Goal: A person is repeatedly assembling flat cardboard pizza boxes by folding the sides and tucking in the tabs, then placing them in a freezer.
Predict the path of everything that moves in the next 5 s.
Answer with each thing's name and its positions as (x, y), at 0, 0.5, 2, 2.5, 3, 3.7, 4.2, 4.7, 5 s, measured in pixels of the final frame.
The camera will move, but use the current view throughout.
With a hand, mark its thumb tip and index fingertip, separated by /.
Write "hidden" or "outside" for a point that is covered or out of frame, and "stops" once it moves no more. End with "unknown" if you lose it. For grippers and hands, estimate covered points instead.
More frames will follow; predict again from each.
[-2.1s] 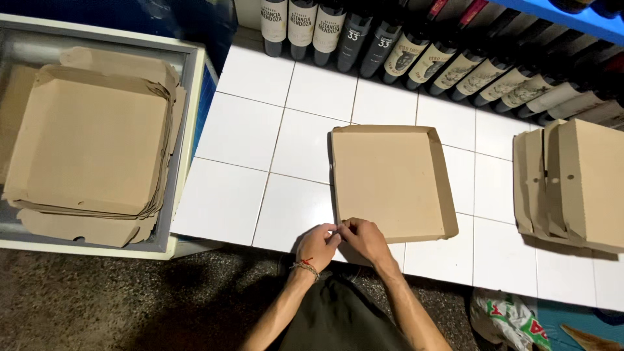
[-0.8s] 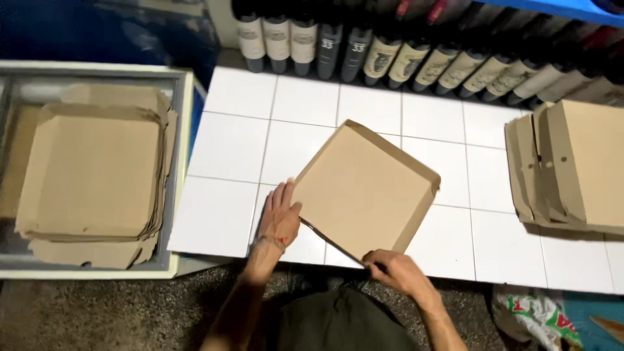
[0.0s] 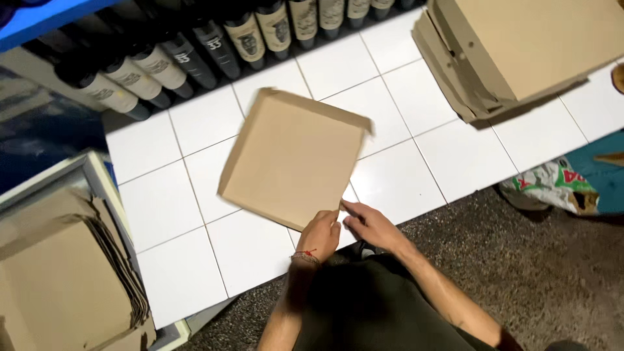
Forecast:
brown cardboard pizza box tray: (294, 161) (276, 177) (263, 192) (281, 185) (277, 184) (281, 180) (298, 171) (307, 175) (302, 190)
left hand: (337, 224)/(340, 214) (319, 239)/(327, 233) (322, 234)/(323, 239) (268, 248)/(272, 246) (278, 264)/(282, 256) (291, 251)/(284, 252) (274, 283)/(275, 275) (265, 283)/(269, 276) (249, 262)/(238, 247)
right hand: (345, 217)/(340, 200) (336, 236)/(333, 228) (331, 239)/(337, 237) (367, 195)/(367, 186) (301, 269)/(300, 258) (291, 268)/(300, 266) (363, 246)/(349, 236) (300, 251)/(298, 227) (308, 245)/(313, 241)

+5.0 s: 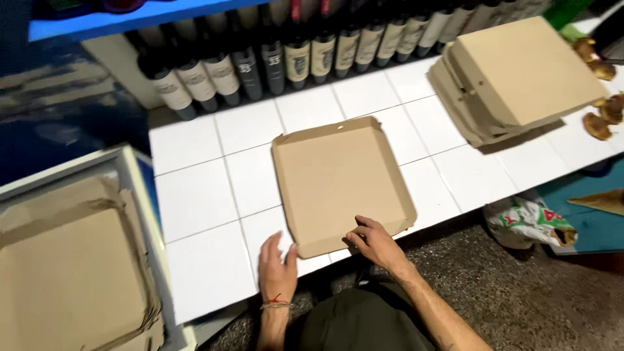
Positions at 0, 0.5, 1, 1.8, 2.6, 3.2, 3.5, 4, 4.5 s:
brown cardboard pizza box tray: (341, 187) (349, 190) (325, 212) outside outside (35, 293) stops
left hand: (296, 246)/(282, 234) (302, 248)/(298, 246) (285, 288)/(287, 287) outside outside outside outside outside outside
right hand: (349, 235)/(349, 235) (399, 214)/(415, 198) (387, 213)/(388, 212) outside outside (96, 337)/(129, 310) outside/(127, 342) outside outside

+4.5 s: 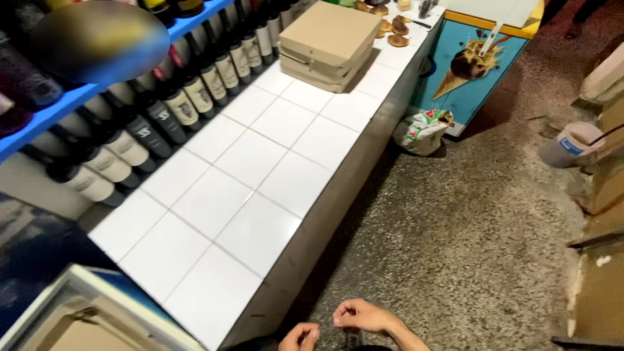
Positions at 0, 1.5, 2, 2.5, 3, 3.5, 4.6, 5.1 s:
brown cardboard pizza box lid: (330, 34) (330, 34) (332, 33) (329, 55) (285, 112) (253, 175) (241, 139) (282, 145)
left hand: (315, 328)/(317, 327) (338, 101)/(342, 107) (350, 87)/(354, 91) (333, 99)/(334, 101) (287, 141)/(273, 151) (243, 204)/(232, 218) (234, 136)/(231, 127) (264, 182)/(264, 183)
right hand: (335, 321)/(337, 320) (367, 81)/(362, 85) (353, 42)/(360, 50) (354, 65)/(361, 68) (318, 134)/(323, 130) (303, 179)/(304, 189) (271, 154)/(266, 164) (323, 113)/(330, 120)

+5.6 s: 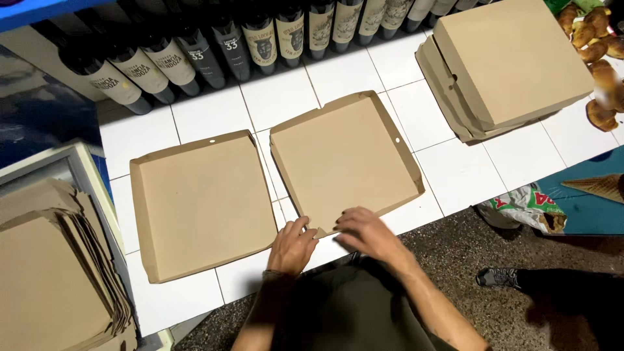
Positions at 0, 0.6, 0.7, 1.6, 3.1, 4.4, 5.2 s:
brown cardboard pizza box lid: (346, 164) (348, 162) (351, 164) (351, 156) (350, 149) (327, 138) (371, 154)
left hand: (316, 241)/(313, 234) (321, 238)/(319, 238) (319, 238)/(318, 237) (345, 221)/(347, 211) (407, 191)/(404, 193) (343, 221)/(340, 216) (342, 233)/(342, 228)
right hand: (338, 240)/(337, 231) (329, 234)/(334, 234) (328, 231)/(332, 233) (427, 214)/(420, 206) (436, 153)/(423, 137) (375, 207)/(360, 194) (352, 222)/(351, 221)

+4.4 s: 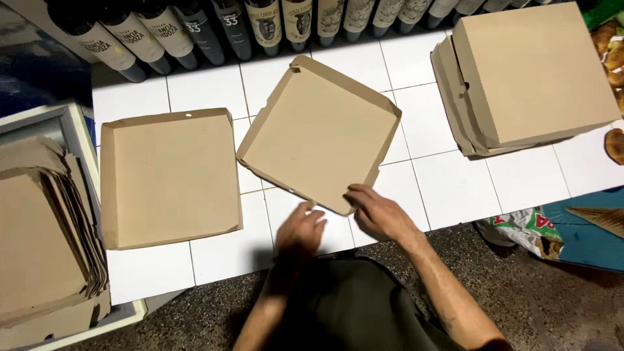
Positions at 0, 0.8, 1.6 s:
brown cardboard pizza box lid: (320, 134) (364, 156) (361, 163)
left hand: (324, 222)/(323, 216) (323, 234)/(323, 228) (308, 230)/(307, 229)
right hand: (359, 212)/(346, 196) (334, 223)/(333, 222) (319, 226)/(320, 227)

